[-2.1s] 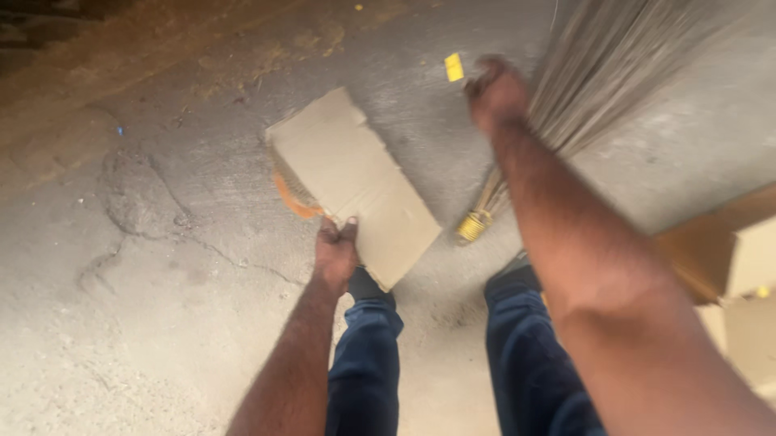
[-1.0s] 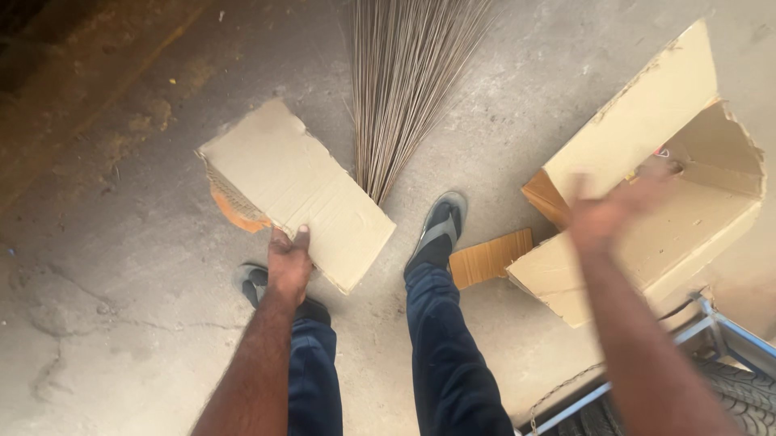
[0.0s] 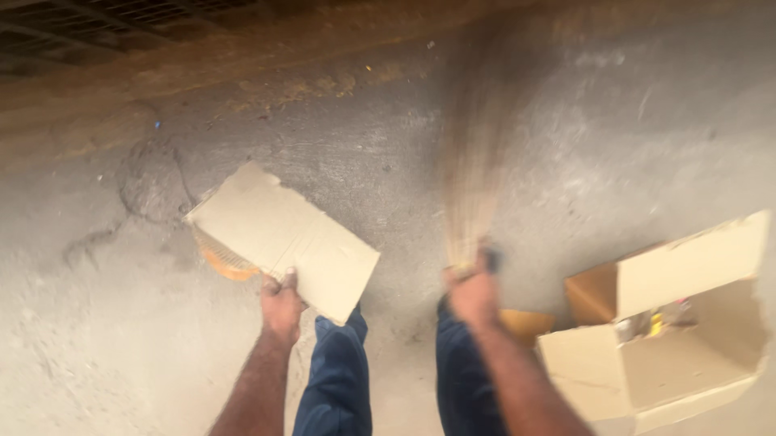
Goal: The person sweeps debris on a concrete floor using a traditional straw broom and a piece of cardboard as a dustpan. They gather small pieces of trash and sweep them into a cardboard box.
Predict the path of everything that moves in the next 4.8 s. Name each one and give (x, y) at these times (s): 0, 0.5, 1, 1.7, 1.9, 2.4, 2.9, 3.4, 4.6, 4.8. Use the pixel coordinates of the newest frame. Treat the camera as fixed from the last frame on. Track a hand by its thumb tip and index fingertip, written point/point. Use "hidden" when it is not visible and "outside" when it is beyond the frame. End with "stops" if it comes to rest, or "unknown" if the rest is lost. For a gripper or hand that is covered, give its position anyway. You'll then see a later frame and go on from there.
torn flat cardboard piece: (283, 240) (213, 290) (125, 362) (57, 399) (39, 416) (46, 368) outside outside outside outside
straw broom with yellow binding: (473, 182) (446, 306) outside outside outside (60, 408) outside outside outside outside
left hand: (292, 273)/(279, 257) (237, 320)/(226, 306) (148, 387)/(135, 373) (79, 430)/(76, 413) outside/(56, 423) (47, 392)/(54, 375) outside outside outside outside
right hand: (447, 274)/(487, 239) (485, 341)/(519, 301) (195, 321)/(233, 272) (149, 302)/(168, 292) (42, 318)/(75, 300) (257, 369)/(283, 346) (15, 386)/(56, 333) (152, 276)/(170, 269) (69, 414)/(130, 352) (136, 328)/(167, 300)

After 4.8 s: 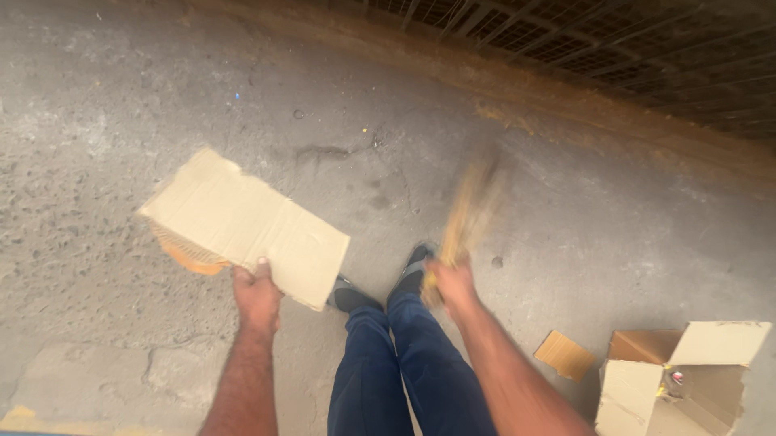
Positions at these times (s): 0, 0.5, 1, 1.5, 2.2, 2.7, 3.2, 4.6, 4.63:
torn flat cardboard piece: (245, 226) (248, 240) (215, 222) (201, 230) (232, 223) (169, 228) (135, 220) (78, 234) (78, 231)
straw broom with yellow binding: (467, 218) (441, 220) (369, 173) (465, 240) (461, 252) (322, 214) (430, 204) (411, 235) (427, 236)
left hand: (264, 263)/(244, 246) (265, 272)/(251, 258) (226, 259)/(214, 242) (211, 269)/(199, 251) (244, 264)/(233, 245) (182, 267)/(169, 247) (143, 262)/(140, 244) (94, 276)/(85, 258) (94, 276)/(82, 258)
right hand: (425, 263)/(442, 250) (432, 299)/(452, 271) (345, 230)/(372, 210) (419, 302)/(457, 284) (428, 318)/(455, 295) (296, 279)/(333, 250) (394, 239)/(414, 234) (367, 294)/(398, 278) (383, 286)/(406, 276)

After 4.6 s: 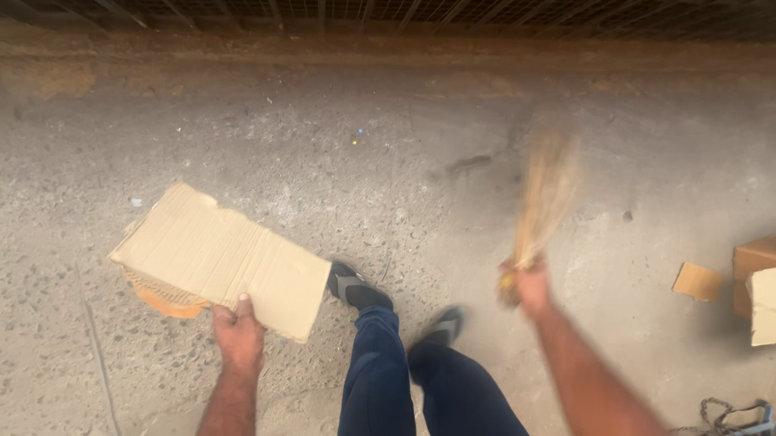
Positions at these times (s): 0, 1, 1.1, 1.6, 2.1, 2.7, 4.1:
torn flat cardboard piece: (221, 259) (270, 243) (268, 244) (317, 256) (290, 259) (248, 299) (163, 295)
straw broom with yellow binding: (540, 206) (451, 250) (408, 246) (600, 350) (427, 232) (445, 224) (429, 227)
left hand: (246, 298)/(227, 283) (289, 291)/(269, 275) (286, 294)/(268, 276) (325, 297)/(308, 276) (308, 303)/(291, 281) (269, 339)/(252, 320) (181, 337)/(159, 316)
right hand: (503, 263)/(521, 249) (423, 315)/(427, 304) (404, 331)/(421, 296) (567, 352)/(566, 352) (431, 318)/(456, 279) (430, 292)/(440, 275) (395, 311)/(425, 277)

